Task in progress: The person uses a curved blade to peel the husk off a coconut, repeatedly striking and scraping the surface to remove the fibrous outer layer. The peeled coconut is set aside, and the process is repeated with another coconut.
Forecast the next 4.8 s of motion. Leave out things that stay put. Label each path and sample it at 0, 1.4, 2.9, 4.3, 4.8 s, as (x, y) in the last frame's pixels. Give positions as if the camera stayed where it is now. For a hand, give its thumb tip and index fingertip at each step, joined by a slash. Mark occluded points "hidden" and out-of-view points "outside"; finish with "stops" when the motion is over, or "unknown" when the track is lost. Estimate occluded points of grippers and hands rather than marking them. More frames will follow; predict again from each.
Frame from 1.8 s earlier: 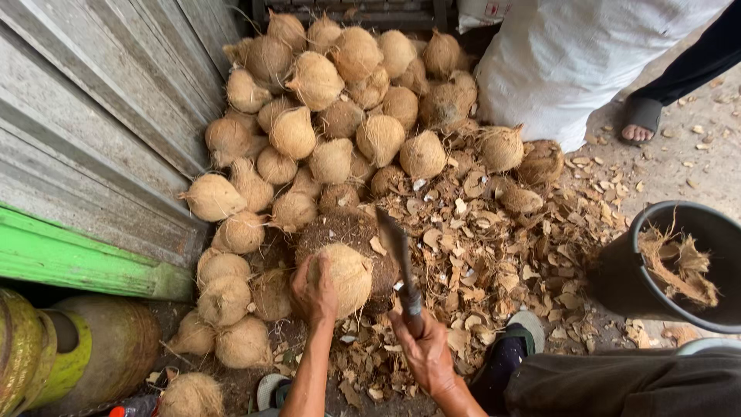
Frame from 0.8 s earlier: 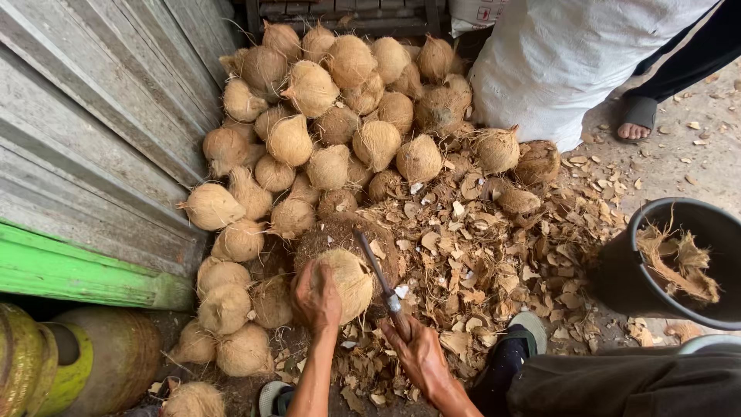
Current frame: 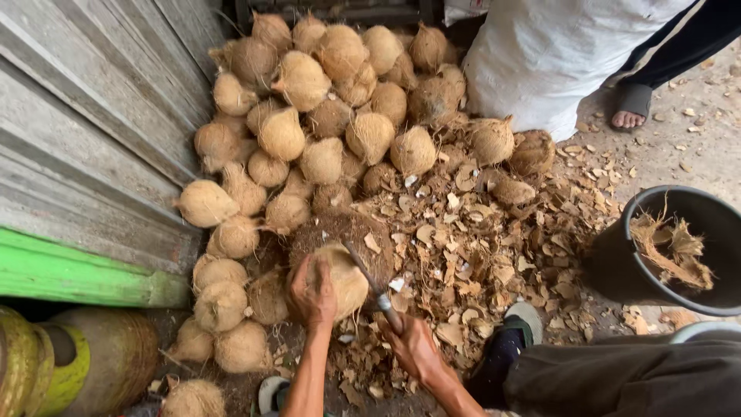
partly shelled coconut: (337, 280) (337, 272) (333, 273) (333, 295) (336, 280)
wooden-handled curved blade: (383, 300) (405, 284) (409, 289) (392, 306) (422, 282)
left hand: (320, 259)/(312, 256) (323, 245)/(317, 245) (317, 251)/(319, 251) (304, 266)/(309, 264) (309, 257)/(319, 263)
right hand: (381, 321)/(390, 339) (388, 304)/(401, 328) (385, 317)/(383, 318) (384, 334)/(402, 346) (398, 323)/(409, 345)

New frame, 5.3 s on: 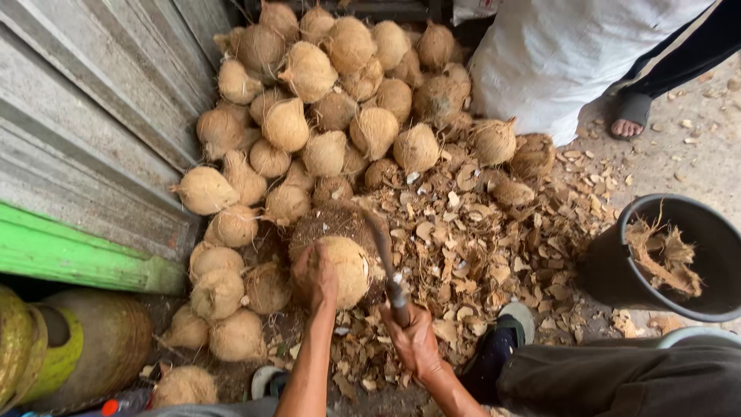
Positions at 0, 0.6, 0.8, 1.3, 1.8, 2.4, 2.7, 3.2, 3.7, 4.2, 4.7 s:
partly shelled coconut: (338, 271) (335, 264) (334, 262) (335, 267) (329, 274) (338, 261) (341, 262) (341, 256) (340, 262) (335, 269) (335, 267)
left hand: (316, 245)/(324, 254) (336, 253)/(312, 233) (318, 239)/(316, 238) (316, 242)/(314, 239) (327, 252)/(305, 244) (325, 236)/(319, 235) (334, 234)/(325, 236) (337, 231)/(319, 236) (330, 240)/(328, 234) (318, 238)/(317, 239) (319, 239)/(321, 240)
right hand: (390, 318)/(397, 326) (385, 320)/(408, 314) (390, 310)/(396, 315) (388, 306)/(401, 323) (387, 312)/(400, 329) (395, 310)/(411, 326) (387, 308)/(405, 327) (387, 301)/(397, 318) (387, 307)/(397, 321) (388, 302)/(403, 322) (382, 312)/(390, 325)

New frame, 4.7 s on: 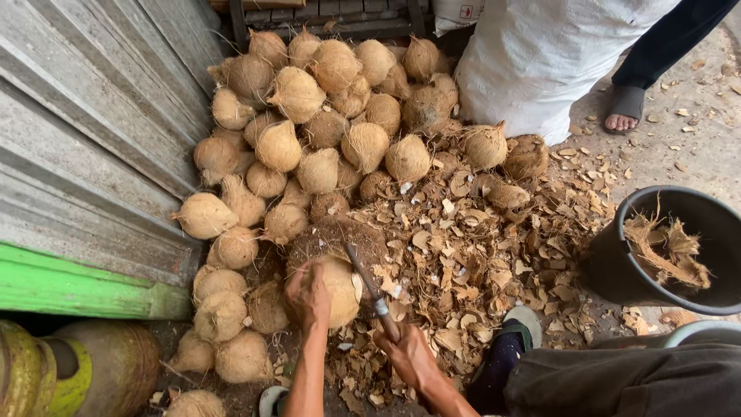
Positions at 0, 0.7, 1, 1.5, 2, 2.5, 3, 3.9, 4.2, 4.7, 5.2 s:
partly shelled coconut: (329, 291) (321, 307) (320, 292) (320, 288) (320, 287) (322, 286) (317, 297) (324, 281) stops
wooden-handled curved blade: (380, 306) (377, 324) (385, 294) (403, 282) (373, 305) (378, 309) (373, 313) (375, 295) (375, 291) (376, 293) (368, 295)
left hand: (311, 264)/(314, 265) (317, 278)/(289, 263) (299, 256)/(299, 263) (302, 268)/(306, 272) (305, 266)/(302, 268) (306, 264)/(305, 265) (295, 274)/(300, 274) (303, 250)/(304, 263) (305, 248)/(296, 260) (307, 250)/(300, 261) (300, 253)/(296, 262)
right hand: (377, 334)/(385, 347) (372, 345)/(377, 319) (379, 329)/(389, 337) (381, 321)/(392, 343) (382, 326)/(384, 340) (373, 325)/(377, 336) (370, 342)/(374, 334) (369, 323)/(373, 334) (367, 320)/(369, 333) (369, 321)/(370, 332) (358, 322)/(362, 335)

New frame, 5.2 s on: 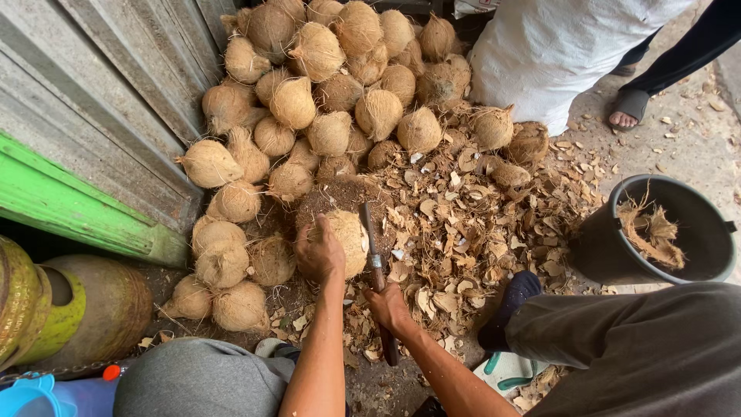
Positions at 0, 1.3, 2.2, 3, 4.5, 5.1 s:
partly shelled coconut: (337, 244) (341, 256) (348, 260) (349, 260) (362, 246) (363, 257)
wooden-handled curved blade: (376, 266) (363, 266) (378, 274) (407, 262) (428, 250) (413, 277)
left hand: (320, 215)/(313, 227) (328, 229)/(317, 246) (340, 236)/(327, 248) (345, 236)/(335, 240) (352, 215)/(349, 225) (356, 217)/(352, 226)
right hand: (365, 291)/(368, 303) (370, 300)/(372, 298) (377, 300)/(377, 305) (400, 279)/(404, 280) (414, 275)/(426, 294) (407, 277)/(414, 261)

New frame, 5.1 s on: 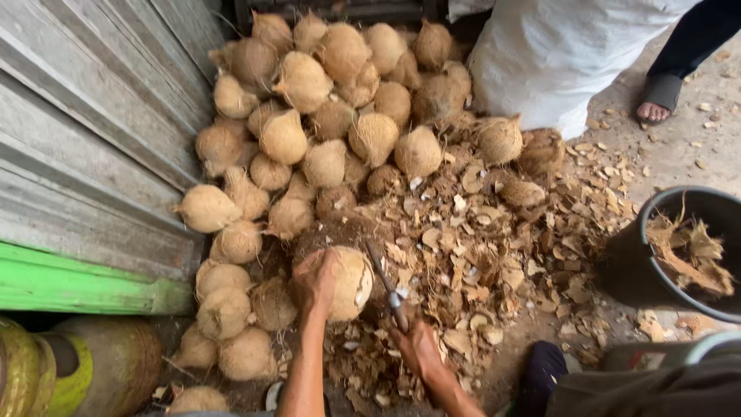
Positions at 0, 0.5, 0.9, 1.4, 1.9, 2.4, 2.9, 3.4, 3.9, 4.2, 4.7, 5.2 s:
partly shelled coconut: (339, 283) (338, 279) (334, 276) (334, 281) (337, 284) (336, 267) (330, 285) stops
wooden-handled curved blade: (394, 301) (403, 279) (399, 289) (385, 302) (404, 299) (408, 271) (385, 297) (383, 293) (389, 287) (381, 294) (389, 298) (378, 295)
left hand: (330, 242)/(329, 249) (329, 251)/(324, 249) (321, 248)/(322, 251) (321, 267)/(321, 257) (321, 254)/(318, 247) (317, 265)/(319, 242) (311, 254)/(301, 252) (313, 258)/(306, 256) (317, 258)/(314, 261) (314, 260)/(304, 260) (316, 262)/(293, 266) (313, 261)/(297, 272)
right hand: (385, 304)/(396, 283) (387, 306)/(408, 327) (383, 317)/(385, 316) (379, 321)/(391, 339) (384, 308)/(390, 326) (386, 308)/(397, 328) (382, 313)/(388, 312) (371, 317)/(375, 319) (377, 327)/(376, 319) (375, 318)/(384, 334) (386, 330)/(399, 342) (382, 320)/(388, 335)

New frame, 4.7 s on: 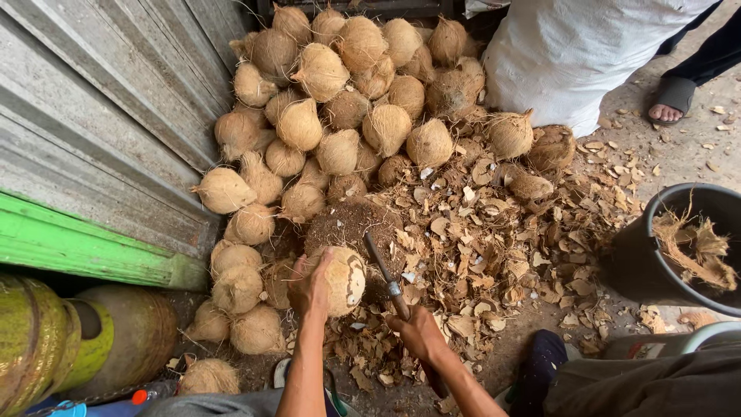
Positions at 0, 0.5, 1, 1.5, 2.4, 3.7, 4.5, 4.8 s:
left hand: (325, 252)/(301, 257) (321, 252)/(304, 263) (318, 255)/(308, 260) (336, 242)/(321, 242) (332, 247)/(331, 237) (331, 248)/(317, 247) (323, 246)/(310, 255) (318, 250)/(311, 256)
right hand: (390, 321)/(402, 333) (387, 311)/(392, 326) (388, 315)/(399, 331) (399, 321)/(408, 324) (391, 306)/(407, 323) (400, 309)/(407, 322) (397, 310)/(404, 324) (391, 307)/(409, 324)

